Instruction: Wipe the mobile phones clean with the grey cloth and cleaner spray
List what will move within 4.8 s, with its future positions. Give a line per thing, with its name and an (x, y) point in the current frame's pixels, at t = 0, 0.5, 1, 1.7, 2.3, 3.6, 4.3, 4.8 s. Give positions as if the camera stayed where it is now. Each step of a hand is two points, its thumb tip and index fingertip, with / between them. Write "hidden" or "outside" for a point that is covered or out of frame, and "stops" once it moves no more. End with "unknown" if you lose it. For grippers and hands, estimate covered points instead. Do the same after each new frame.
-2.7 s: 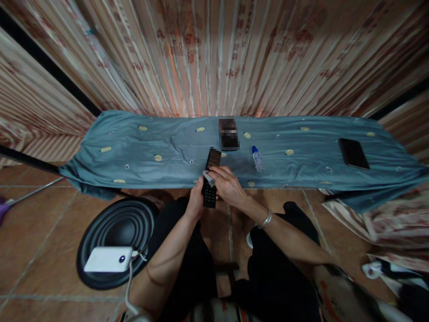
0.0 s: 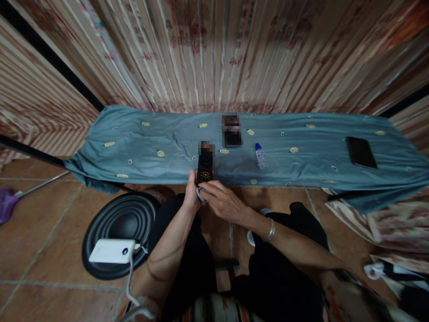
black flip phone: (205, 171) (198, 168) (203, 168) (210, 171) (207, 171) (208, 173) (217, 177) (215, 175)
grey cloth: (200, 193) (205, 192) (212, 184) (205, 184) (209, 181) (212, 173) (233, 166) (232, 159)
left hand: (192, 170)/(208, 171) (190, 171)/(206, 169) (195, 170)/(207, 168) (202, 170)/(207, 174) (196, 169)/(205, 171) (201, 170)/(207, 170) (209, 177)/(219, 174) (207, 175)/(218, 174)
right hand: (207, 198)/(196, 194) (214, 196)/(201, 193) (220, 187)/(209, 183) (213, 186)/(202, 183) (216, 184)/(206, 181) (219, 178)/(208, 172) (229, 156)/(232, 157) (229, 155)/(229, 155)

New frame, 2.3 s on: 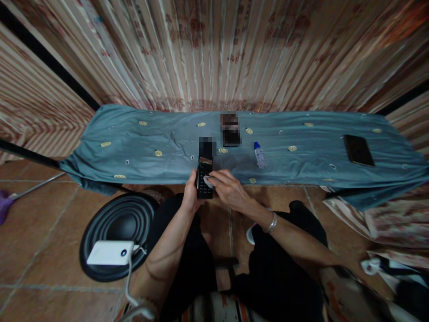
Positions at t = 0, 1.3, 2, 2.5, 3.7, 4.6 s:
black flip phone: (206, 171) (207, 172) (216, 176) (214, 174) (205, 182) (202, 184)
grey cloth: (208, 181) (211, 172) (232, 165) (231, 158) (222, 164) (198, 182)
left hand: (195, 169)/(204, 170) (200, 170)/(206, 169) (208, 176)/(219, 173) (206, 174)/(218, 174) (189, 171)/(204, 170) (186, 170)/(203, 170)
right hand: (216, 184)/(205, 181) (218, 178)/(207, 172) (228, 155)/(231, 156) (228, 154)/(228, 154) (224, 167)/(217, 167) (207, 192)/(194, 183)

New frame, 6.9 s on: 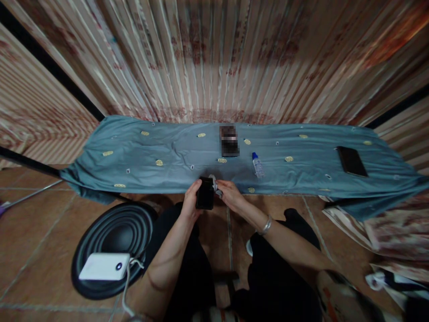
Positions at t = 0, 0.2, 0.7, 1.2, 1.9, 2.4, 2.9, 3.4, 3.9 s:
black flip phone: (205, 194) (204, 193) (197, 189) (201, 191) (209, 197) (204, 189) (209, 196) (203, 186) (219, 178)
grey cloth: (217, 187) (215, 190) (210, 197) (199, 200) (208, 187) (203, 201) (210, 189) (219, 199) (236, 195)
left hand: (203, 180)/(204, 182) (200, 179)/(202, 181) (190, 178)/(201, 178) (190, 181)/(205, 181) (197, 178)/(208, 180) (195, 177)/(207, 185) (206, 182)/(205, 182) (198, 173)/(197, 178) (211, 163)/(213, 168)
right hand: (211, 183)/(211, 187) (208, 188)/(210, 193) (209, 197)/(208, 204) (206, 204)/(196, 197) (210, 189)/(202, 179) (206, 202)/(196, 192) (212, 191)/(206, 179) (223, 198)/(213, 198) (228, 183)/(225, 184)

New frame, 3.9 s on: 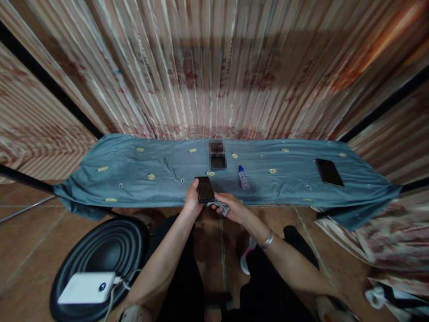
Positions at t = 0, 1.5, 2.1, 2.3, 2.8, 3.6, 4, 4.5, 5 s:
black flip phone: (205, 191) (218, 164) stops
grey cloth: (221, 207) (230, 174) (230, 172) (230, 172) (230, 171) (212, 178) (200, 177) stops
left hand: (199, 177)/(201, 182) (220, 176)/(216, 166) (220, 173)/(216, 165) (220, 173)/(216, 164) (219, 172)/(215, 163) (202, 176)/(198, 167) (201, 176)/(198, 168) (204, 177)/(201, 168) (213, 179)/(214, 178)
right hand: (213, 195)/(211, 197) (224, 171)/(225, 174) (225, 171)/(225, 168) (225, 170)/(225, 168) (225, 170)/(225, 168) (207, 181)/(207, 173) (203, 182)/(199, 171) (211, 184)/(206, 172) (234, 182)/(230, 172)

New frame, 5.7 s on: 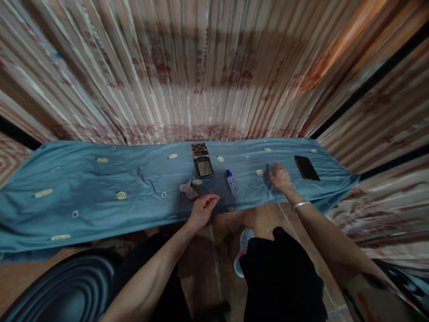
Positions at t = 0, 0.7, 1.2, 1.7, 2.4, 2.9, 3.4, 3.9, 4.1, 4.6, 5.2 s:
black smartphone: (306, 167) (305, 168) (305, 168) (302, 177) (182, 192) (175, 191) (190, 192) (192, 192) stops
left hand: (217, 200)/(221, 200) (213, 200)/(217, 200) (215, 200)/(219, 199) (216, 200)/(220, 200) (183, 187)/(196, 180) (162, 184)/(187, 178) (175, 184)/(200, 181) (177, 182)/(200, 179) (177, 182)/(201, 180) (178, 182)/(203, 180) (180, 184)/(199, 181)
right hand: (270, 171)/(274, 164) (297, 170)/(321, 172) (300, 173)/(320, 173) (303, 173)/(305, 177) (190, 207)/(205, 183) (190, 203)/(189, 196) (193, 212)/(194, 204) (195, 212)/(196, 204) (195, 213)/(196, 205) (202, 205)/(198, 204) (207, 199)/(203, 198)

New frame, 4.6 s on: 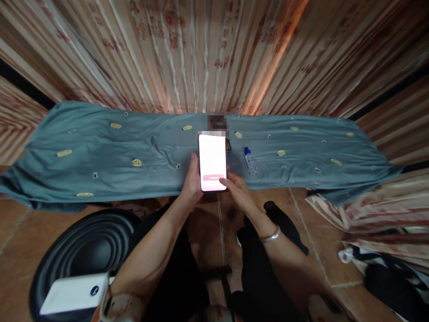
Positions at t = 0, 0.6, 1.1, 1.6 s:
right hand: (218, 178)/(213, 177) (225, 172)/(219, 171) stops

